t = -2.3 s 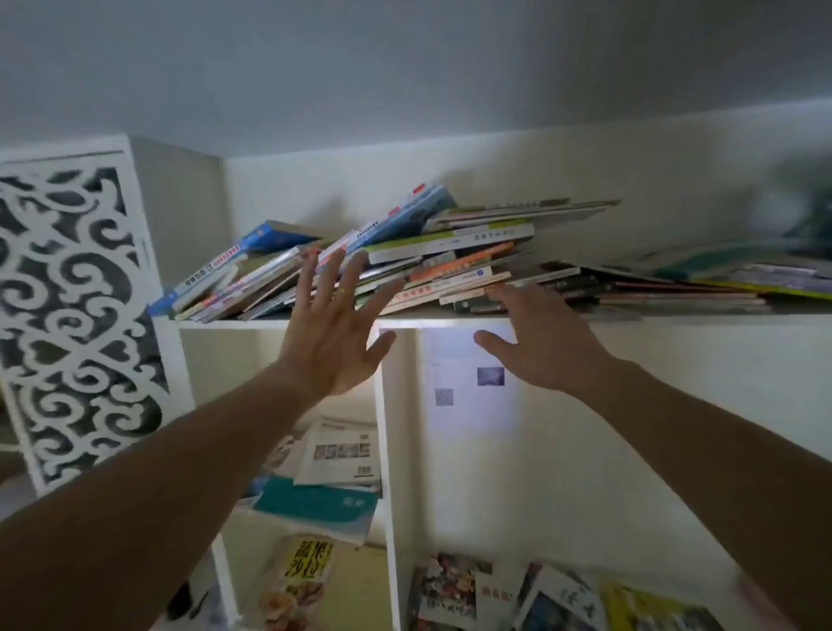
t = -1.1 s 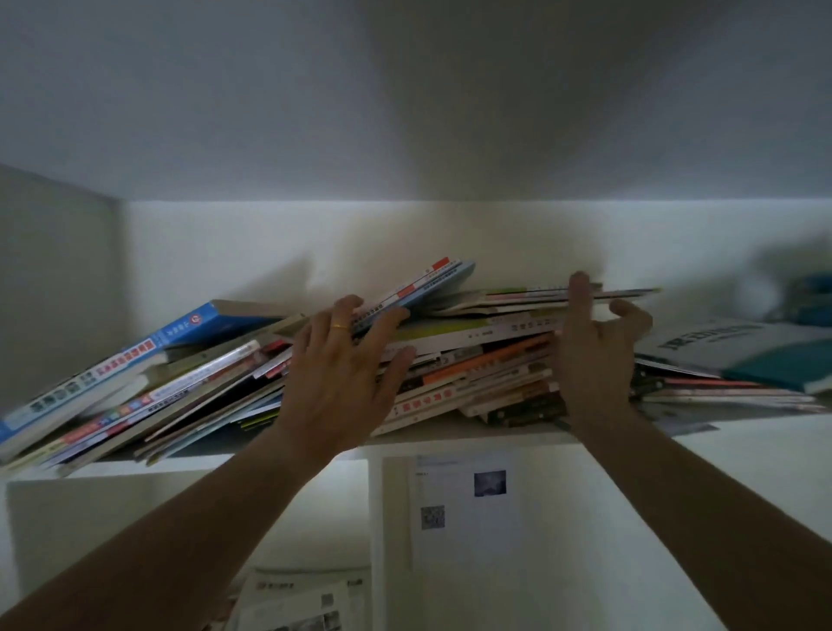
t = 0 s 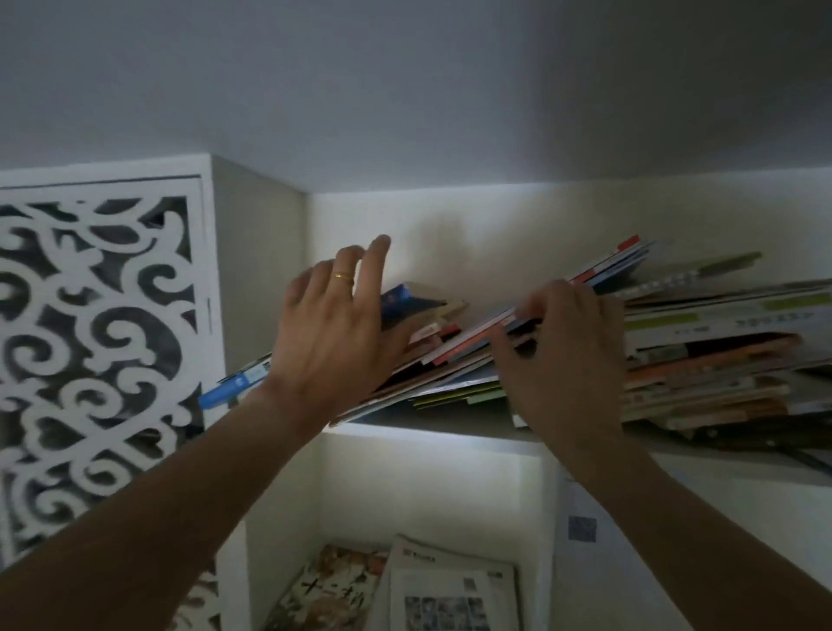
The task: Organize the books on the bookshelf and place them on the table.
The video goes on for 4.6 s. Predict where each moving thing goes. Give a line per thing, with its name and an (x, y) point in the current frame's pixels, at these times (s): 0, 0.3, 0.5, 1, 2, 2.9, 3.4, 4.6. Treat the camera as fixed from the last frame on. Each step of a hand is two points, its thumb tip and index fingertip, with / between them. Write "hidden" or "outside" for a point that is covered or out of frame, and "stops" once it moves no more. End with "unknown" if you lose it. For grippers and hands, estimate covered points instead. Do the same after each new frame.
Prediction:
thick blue textbook: (306, 349) (334, 331) (334, 328) (238, 269) (263, 294) (254, 306) stops
yellow and red workbooks: (422, 332) (363, 360) (355, 360) (301, 285) (295, 301) (285, 303) (316, 292) (296, 298)
elephant picture book: hidden hidden hidden hidden (237, 305) (211, 326) (224, 334) (131, 368)
pair of cream and white textbooks: (339, 352) (342, 349) (333, 347) (253, 290) (269, 324) (258, 333) (288, 338) (277, 336)
brown book with portrait cover: hidden hidden (372, 372) (328, 323) (321, 316) (312, 315) (341, 296) (319, 296)
left hand: (419, 312)/(380, 248) (351, 382)/(320, 317) (327, 400)/(305, 325) (291, 321)/(237, 306) (260, 340)/(232, 301) (240, 348)/(194, 316) (249, 359)/(208, 345) (128, 399)/(72, 378)
right hand: (490, 329)/(529, 318) (395, 381)/(421, 326) (400, 365)/(409, 317) (317, 265)/(336, 236) (279, 321)/(301, 267) (235, 359)/(318, 288) (260, 332)/(322, 295) (229, 337)/(302, 301)

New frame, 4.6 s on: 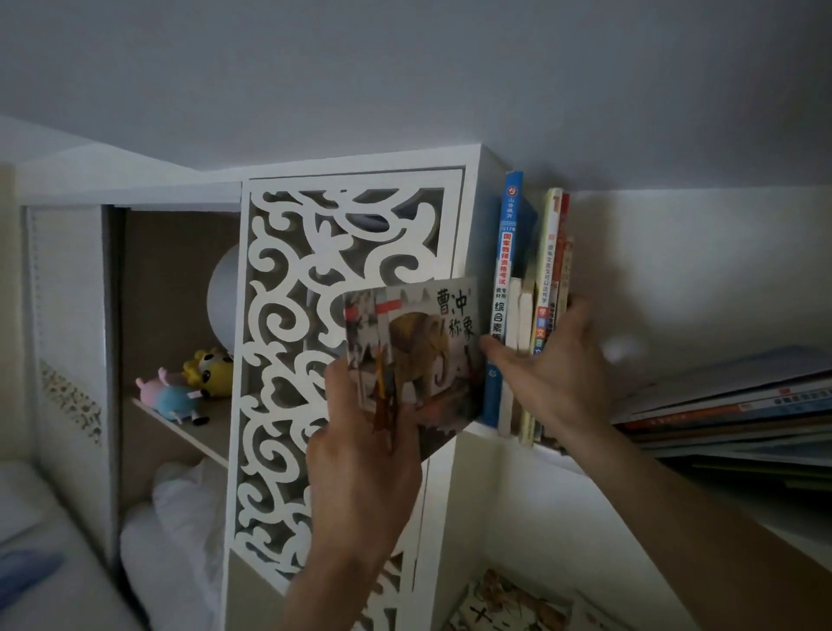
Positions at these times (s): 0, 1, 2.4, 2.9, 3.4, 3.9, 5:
yellow and red workbooks: (546, 306) (503, 317) stops
elephant picture book: (416, 362) outside hidden hidden hidden hidden hidden
pair of cream and white textbooks: (517, 345) (485, 355) stops
brown book with portrait cover: (563, 306) (530, 331) stops
bunch of thin blue and white magazines: (741, 401) (741, 401) hidden hidden hidden (732, 381) (661, 305)
left hand: (408, 392)/(372, 362) outside unknown
right hand: (476, 339)/(547, 310) outside unknown

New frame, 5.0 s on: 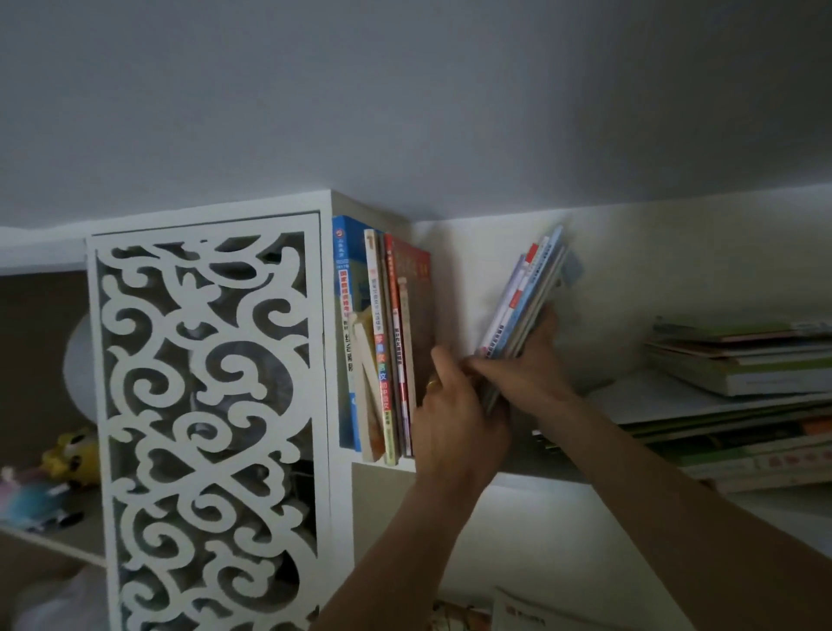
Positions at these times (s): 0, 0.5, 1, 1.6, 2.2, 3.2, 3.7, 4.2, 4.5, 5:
yellow and red workbooks: (387, 341) (387, 341) (381, 340) (421, 334) (447, 334) (456, 325) (440, 327) (409, 331) (392, 344) (391, 299)
pair of cream and white textbooks: (365, 388) (365, 388) (368, 434) (387, 373) (402, 425) (375, 324) (391, 331) (356, 351) (296, 373) (295, 306)
bunch of thin blue and white magazines: (520, 312) (423, 328) (412, 336) (439, 322) (471, 315) (483, 305) (463, 304) (425, 309) (420, 334) (415, 329)
left hand: (502, 383)/(461, 347) (495, 409)/(411, 340) (363, 332)/(356, 297) (370, 360)/(348, 359) (387, 343)/(374, 310) (383, 353)/(351, 350) (416, 360)/(389, 347) (359, 399)/(326, 376) (291, 452)/(248, 414) (311, 408)/(254, 356)
right hand: (450, 362)/(528, 298) (413, 373)/(445, 344) (369, 371)/(434, 284) (408, 373)/(478, 298) (436, 348)/(492, 320) (445, 344)/(494, 320) (427, 356)/(483, 309) (390, 361)/(459, 308) (398, 424)/(466, 351) (368, 406)/(427, 337)

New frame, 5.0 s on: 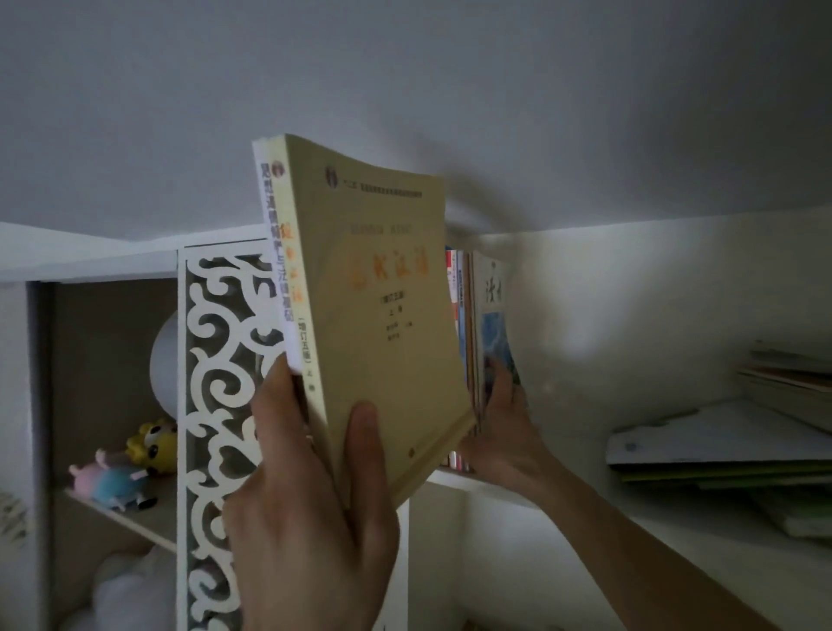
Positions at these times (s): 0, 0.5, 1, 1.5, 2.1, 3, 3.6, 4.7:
yellow and red workbooks: (454, 312) (425, 351) stops
pair of cream and white textbooks: (370, 319) (523, 306) (504, 360) (494, 372) (501, 364) (489, 365) (488, 353) (488, 353)
brown book with portrait cover: hidden (440, 357) (440, 357) (440, 357) (441, 364) (363, 380) (543, 358) (510, 371)
bunch of thin blue and white magazines: (484, 345) (456, 337) (456, 337) (456, 337) (462, 349) (458, 354) stops
left hand: (387, 422)/(334, 367) (537, 355)/(498, 320) (536, 413)/(522, 392) (426, 400)/(396, 380) (443, 328)/(431, 282) (399, 345)/(295, 236) (538, 331)/(502, 279) (436, 395)/(412, 397)
right hand: (428, 420)/(488, 352) (632, 307)/(617, 307) (474, 378)/(510, 327) (473, 416)/(499, 340) (450, 397)/(497, 341) (443, 391)/(485, 336) (530, 452)/(532, 384) (488, 444)/(502, 360)

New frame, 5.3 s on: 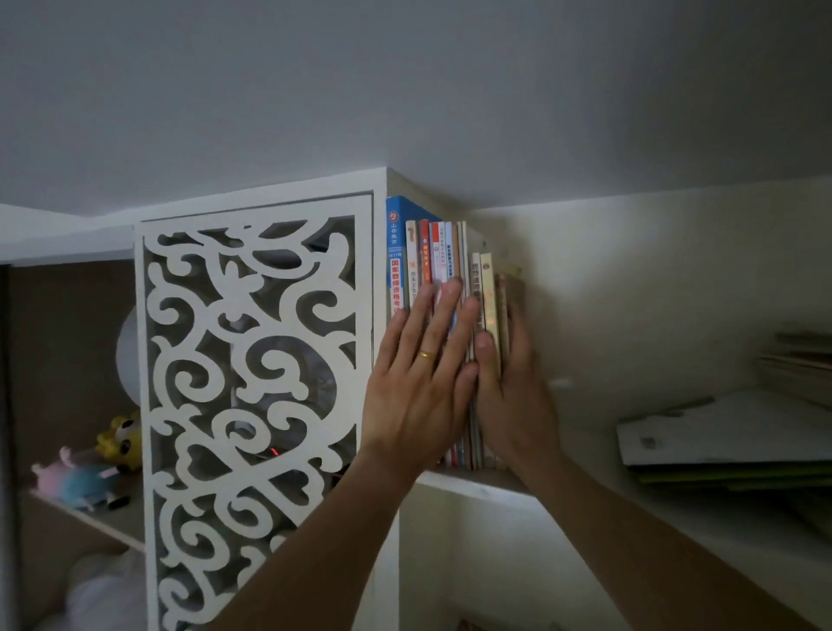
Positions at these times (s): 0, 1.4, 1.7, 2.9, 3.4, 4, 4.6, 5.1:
brown book with portrait cover: (507, 325) (601, 370) (601, 370) hidden hidden hidden hidden hidden
bunch of books with maroon textbook: (797, 371) outside outside (600, 320) (574, 312) (561, 339) (554, 338) (554, 338)
bunch of thin white and green booklets: (728, 442) (728, 442) (728, 442) (728, 442) (728, 442) (771, 463) (721, 398) (785, 426)
left hand: (470, 364)/(460, 303) outside outside (577, 338)/(540, 295) (580, 356)/(524, 286) (583, 444)/(563, 391) (558, 459)/(559, 375) (792, 495)/(695, 393)
right hand: (484, 330)/(507, 292) outside outside (562, 358)/(614, 273) (577, 329)/(600, 317) (630, 490)/(592, 398) (765, 405)/(697, 391) outside

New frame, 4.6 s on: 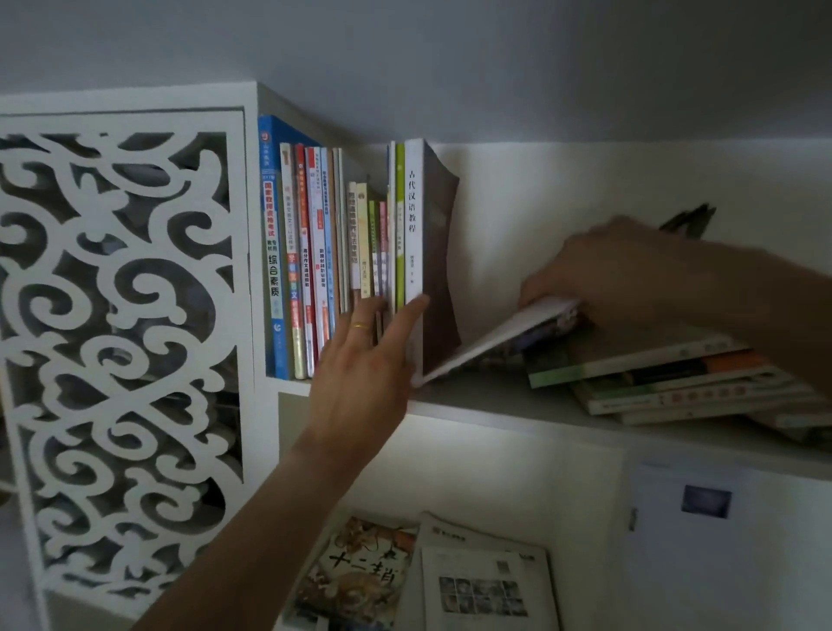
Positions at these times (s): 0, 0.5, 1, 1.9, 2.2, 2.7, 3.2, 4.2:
bunch of thin white and green booklets: (546, 319) (580, 338) (651, 322) (535, 346) (571, 246) (463, 186) (441, 213) (431, 220)
bunch of orange, green and white paperbacks: (676, 380) (676, 380) (688, 375) (663, 363) (618, 256) (501, 231) (481, 258) (472, 242)
picture book with orange sun cover: hidden hidden hidden hidden (715, 198) (534, 160) (501, 233) (497, 251)
left hand: (413, 367)/(416, 295) (561, 379)/(518, 311) (571, 378)/(568, 323) (690, 386)/(660, 278) (648, 292)/(573, 251) (532, 256)/(443, 198) (508, 336)/(433, 242) (505, 307)/(495, 259)
right hand: (560, 318)/(519, 309) (620, 361)/(617, 328) outside/(800, 308) (720, 383)/(776, 298) (658, 280)/(754, 257) (483, 259)/(500, 226) (443, 333)/(512, 228) (492, 276)/(505, 242)

